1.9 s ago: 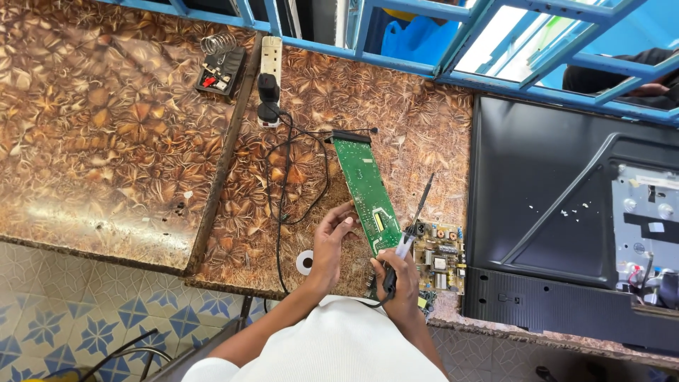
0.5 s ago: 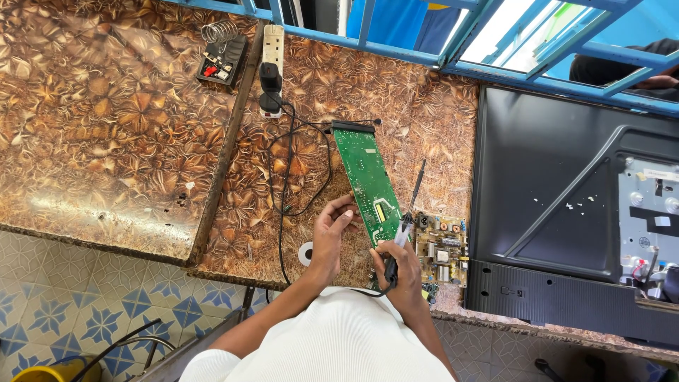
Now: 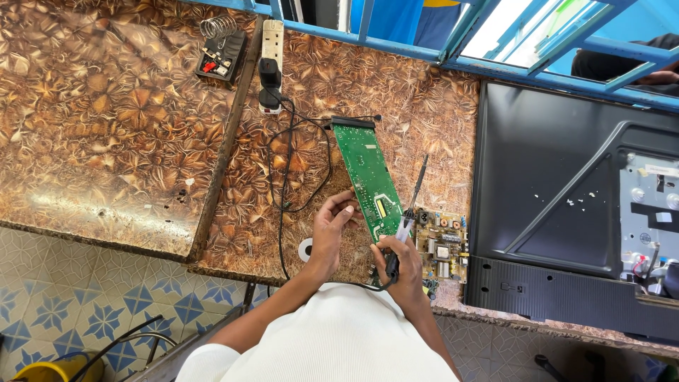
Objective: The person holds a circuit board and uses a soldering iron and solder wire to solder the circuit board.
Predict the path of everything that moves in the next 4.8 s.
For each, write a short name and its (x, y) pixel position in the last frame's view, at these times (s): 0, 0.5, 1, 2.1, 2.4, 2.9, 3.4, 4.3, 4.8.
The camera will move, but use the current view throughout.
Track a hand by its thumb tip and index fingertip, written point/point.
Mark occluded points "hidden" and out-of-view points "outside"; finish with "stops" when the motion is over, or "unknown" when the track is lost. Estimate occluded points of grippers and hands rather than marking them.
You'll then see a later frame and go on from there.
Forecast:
green circuit board: (369, 179) (368, 179) (384, 180) (370, 176) stops
soldering iron: (405, 226) (407, 225) (424, 231) (415, 221) stops
left hand: (351, 209)/(353, 193) (354, 211)/(353, 195) (367, 210)/(372, 199) (362, 209)/(363, 203) (362, 210)/(363, 203) (357, 210)/(361, 203) (361, 210)/(362, 201) stops
right hand: (376, 246)/(381, 239) (375, 248)/(380, 239) (386, 251)/(403, 242) (380, 247)/(394, 234) stops

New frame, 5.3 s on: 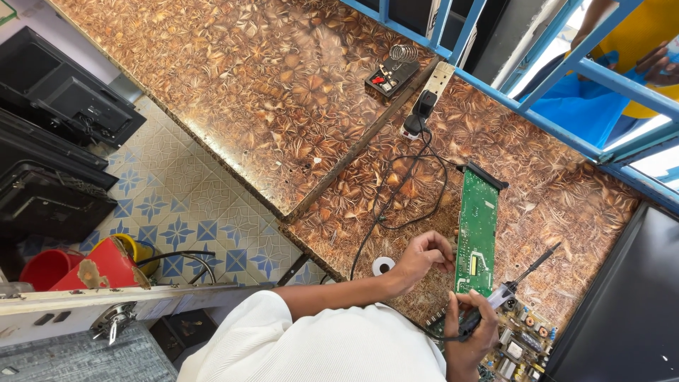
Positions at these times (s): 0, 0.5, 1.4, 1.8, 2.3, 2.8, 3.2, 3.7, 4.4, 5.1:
left hand: (442, 259)/(449, 252) (449, 248)/(452, 245) (442, 250)/(449, 246) (446, 249)/(449, 247) (446, 249)/(450, 246) (443, 247)/(450, 244) (446, 248)/(449, 241) (444, 246)/(449, 242) (445, 245)/(451, 245) (441, 237)/(446, 240)
right hand: (452, 298)/(473, 296) (453, 293)/(472, 292) (443, 288)/(466, 285) (446, 289)/(467, 287) (448, 289)/(470, 287) (448, 288)/(470, 286) stops

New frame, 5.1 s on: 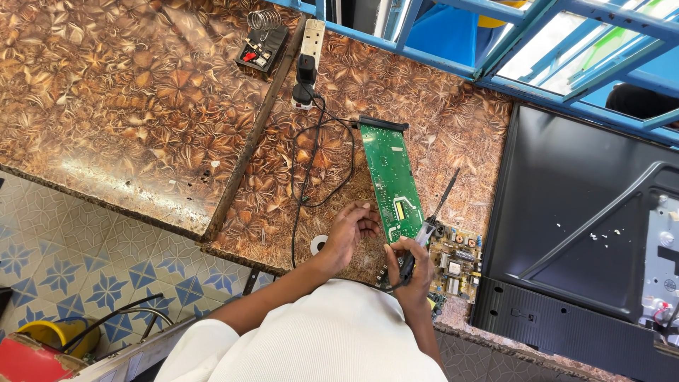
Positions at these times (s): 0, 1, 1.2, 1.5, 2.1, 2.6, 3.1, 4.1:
left hand: (366, 206)/(372, 207) (365, 203)/(376, 211) (366, 203)/(376, 213) (364, 204)/(375, 211) (366, 202)/(375, 211) (366, 203)/(375, 211) (369, 208)/(373, 211) (374, 221)/(379, 219)

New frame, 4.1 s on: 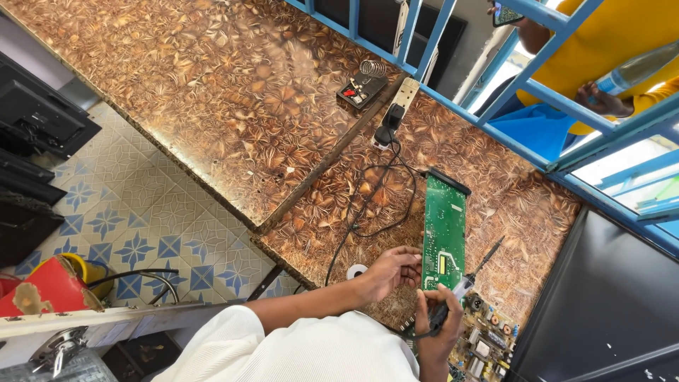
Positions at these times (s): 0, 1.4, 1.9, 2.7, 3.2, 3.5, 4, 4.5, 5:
soldering iron: (463, 286) (497, 325) (497, 313) (521, 338) (506, 316) (496, 299) (487, 290) (490, 292) (492, 293)
left hand: (418, 259)/(422, 259) (417, 259)/(418, 254) (417, 259)/(415, 253) (416, 257)/(415, 251) (412, 256)/(412, 250) (411, 255)/(412, 249) (407, 254)/(408, 249) (403, 249)/(407, 248) (406, 245)/(408, 247)
right hand: (419, 297)/(441, 287) (454, 328)/(471, 324) (467, 323)/(477, 316) (488, 354)/(505, 332) (482, 334)/(491, 317) (473, 323)/(482, 305) (467, 318)/(472, 297) stops

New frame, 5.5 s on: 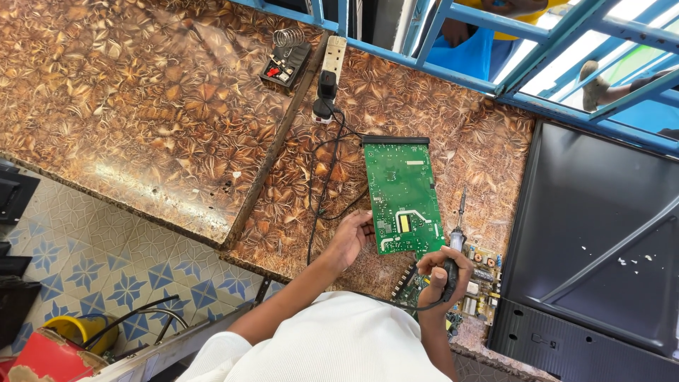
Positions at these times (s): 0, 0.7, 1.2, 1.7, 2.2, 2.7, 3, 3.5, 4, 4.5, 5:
green circuit board: (403, 195) (402, 194) (401, 194) (400, 192) (406, 189) (411, 184) (412, 184) (418, 182) (430, 182) (432, 183) (425, 183)
soldering iron: (456, 241) (456, 238) (455, 238) (449, 237) (443, 242) (447, 244) (448, 247) (475, 259) (495, 260) (498, 262) (488, 260)
left hand: (371, 214)/(373, 215) (368, 212)/(367, 214) (367, 213)/(366, 214) (370, 210)/(370, 212) (377, 211)/(376, 211) (390, 210)/(388, 207) (399, 211)/(397, 208) (411, 219)/(414, 210) (420, 217)/(421, 207) (435, 219)/(430, 209) (430, 221)/(423, 211)
right hand: (441, 273)/(445, 252) (440, 266)/(443, 248) (438, 263)/(441, 248) (429, 252)/(426, 245) (394, 261)/(418, 250) (400, 252)/(418, 249) (406, 253)/(419, 249) (428, 252)/(443, 254) (447, 252)/(467, 256) (450, 252)/(471, 256) (442, 253)/(460, 256)

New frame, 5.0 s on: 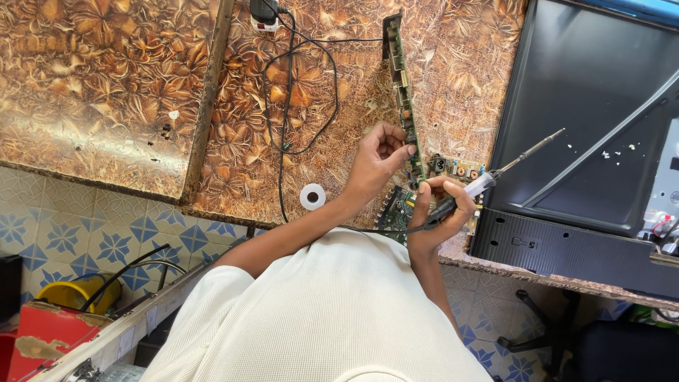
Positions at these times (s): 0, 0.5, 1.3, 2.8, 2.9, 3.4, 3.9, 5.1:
green circuit board: (403, 101) (392, 107) (372, 119) stops
soldering iron: (478, 186) (445, 182) (435, 189) (427, 192) (428, 193) (426, 192) (422, 199) (420, 198)
left hand: (412, 147)/(402, 135) (383, 150)/(378, 141) (356, 164)/(353, 156) (352, 154)/(355, 158) (351, 154)/(355, 158) (353, 152)/(358, 156) stops
right hand: (428, 184)/(448, 185) (391, 190)/(415, 183) (480, 199)/(447, 188) (468, 198)/(440, 194) (467, 199)/(440, 195) (465, 199)/(438, 196) (453, 216)/(427, 205) (449, 213)/(426, 203)

